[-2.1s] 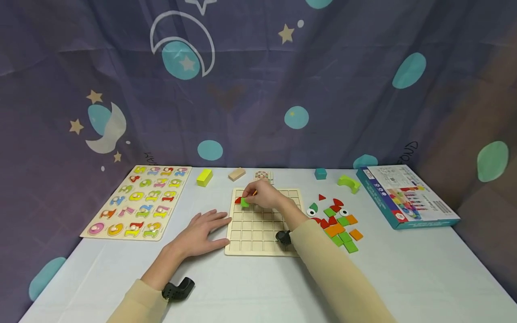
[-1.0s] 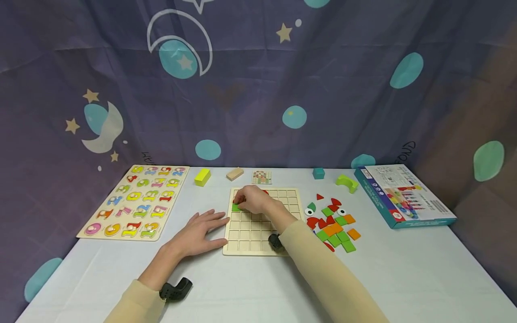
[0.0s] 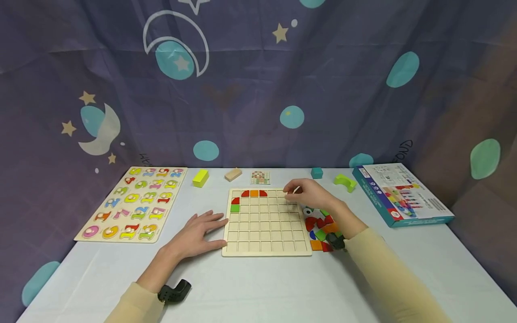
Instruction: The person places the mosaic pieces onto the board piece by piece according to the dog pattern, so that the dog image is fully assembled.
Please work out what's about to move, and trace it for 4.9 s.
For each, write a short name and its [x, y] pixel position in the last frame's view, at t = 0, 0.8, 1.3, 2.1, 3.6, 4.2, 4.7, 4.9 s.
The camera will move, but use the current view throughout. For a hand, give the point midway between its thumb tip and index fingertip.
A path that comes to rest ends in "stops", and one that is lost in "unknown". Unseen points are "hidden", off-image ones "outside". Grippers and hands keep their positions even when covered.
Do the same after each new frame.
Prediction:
red quarter-circle tile: [311, 222] [311, 222] [311, 222] [312, 219] [273, 207] [252, 211] [241, 213] [237, 215]
right hand: [292, 196] [322, 202] [320, 216] [318, 221] [280, 207] [259, 210] [249, 212] [246, 214]

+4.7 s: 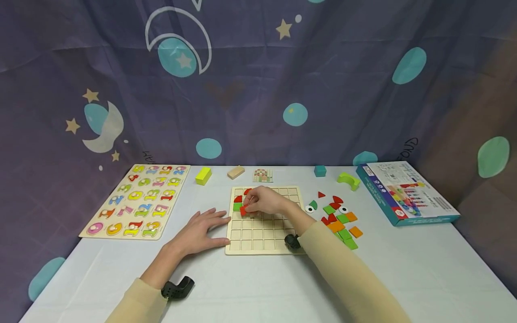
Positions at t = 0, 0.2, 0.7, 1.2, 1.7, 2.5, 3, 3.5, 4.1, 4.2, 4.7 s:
right hand: [252, 210] [249, 212] [246, 214] [244, 215] [250, 209] [295, 206] [313, 207] [316, 208] [315, 210] [315, 210] [315, 206]

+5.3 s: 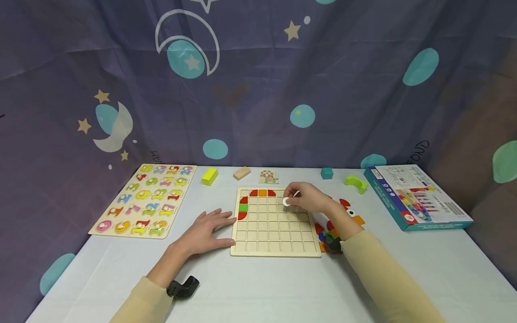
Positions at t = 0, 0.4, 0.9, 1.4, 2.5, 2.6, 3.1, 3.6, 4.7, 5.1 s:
white eye tile: [287, 202] [272, 201] [258, 200] [254, 199] stops
white eye tile: [350, 213] [350, 213] [350, 213] [350, 213] [350, 213] [350, 213] hidden hidden [350, 212] [342, 205]
right hand: [293, 201] [277, 200] [265, 198] [260, 198] [280, 192] [285, 193] [321, 200] [348, 205] [356, 213] [348, 205]

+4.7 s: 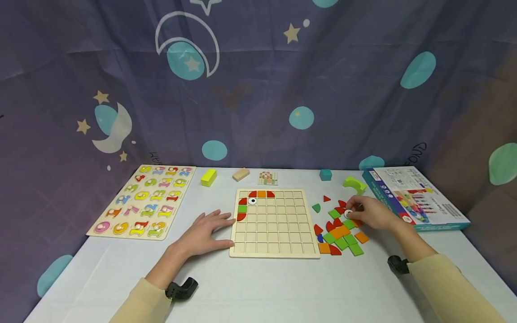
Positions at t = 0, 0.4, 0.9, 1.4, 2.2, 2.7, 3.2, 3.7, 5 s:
white eye tile: [348, 214] [341, 206] [320, 215] [320, 215] [320, 216] [307, 209] [286, 203] [272, 202] [271, 201]
right hand: [354, 214] [347, 206] [326, 205] [326, 212] [325, 218] [313, 208] [293, 202] [279, 200] [283, 196]

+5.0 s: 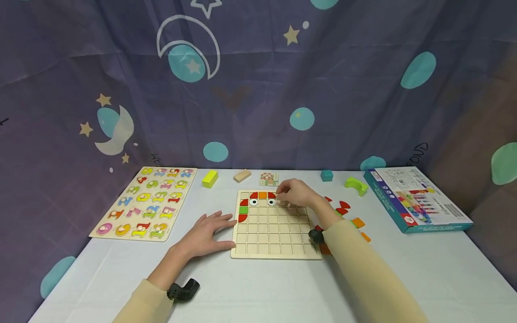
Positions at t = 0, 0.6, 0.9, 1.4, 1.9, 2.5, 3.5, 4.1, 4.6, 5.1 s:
small red triangle tile: [328, 199] [328, 199] [328, 199] [328, 199] [328, 199] [327, 198] [298, 199] [277, 198] [266, 200] [263, 203]
right hand: [284, 197] [310, 197] [328, 200] [339, 199] [335, 197] [333, 200] [305, 196] [282, 195] [272, 197] [269, 200]

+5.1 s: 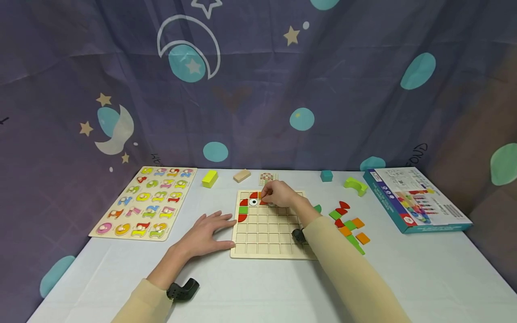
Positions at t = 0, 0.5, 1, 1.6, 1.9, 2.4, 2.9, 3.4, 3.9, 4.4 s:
red quarter-circle tile: [342, 211] [342, 211] [342, 211] [342, 211] [342, 211] [342, 211] [342, 211] [341, 211] [339, 208] [307, 203]
right hand: [269, 200] [268, 201] [278, 197] [309, 199] [323, 201] [342, 204] [347, 210] [348, 214] [345, 207] [314, 203]

